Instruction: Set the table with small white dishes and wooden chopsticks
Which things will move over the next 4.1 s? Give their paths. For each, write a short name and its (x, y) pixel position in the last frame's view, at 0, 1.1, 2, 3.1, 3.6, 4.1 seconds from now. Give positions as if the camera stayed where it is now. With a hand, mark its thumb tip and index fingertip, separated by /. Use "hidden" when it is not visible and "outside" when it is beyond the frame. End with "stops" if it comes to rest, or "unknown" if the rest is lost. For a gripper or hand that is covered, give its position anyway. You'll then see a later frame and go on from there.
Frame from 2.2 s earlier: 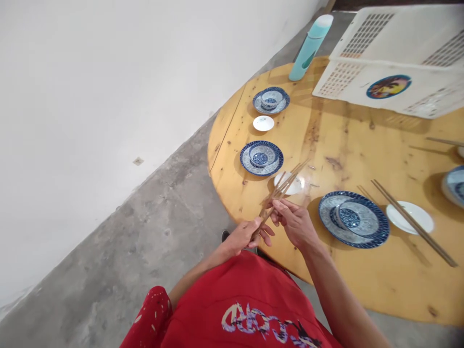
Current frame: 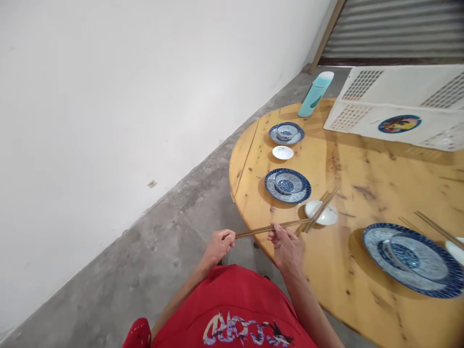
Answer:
pair of wooden chopsticks: (271, 228) (246, 174) (285, 147) stops
left hand: (234, 237)/(232, 245) (218, 182)/(218, 189) (257, 150)/(254, 156) (261, 151)/(261, 156) (261, 151)/(260, 156) (263, 147)/(257, 154)
right hand: (274, 225)/(273, 226) (252, 167)/(253, 172) (294, 147)/(296, 146) (297, 149)/(298, 148) (296, 148)/(298, 149) (300, 151)/(299, 152)

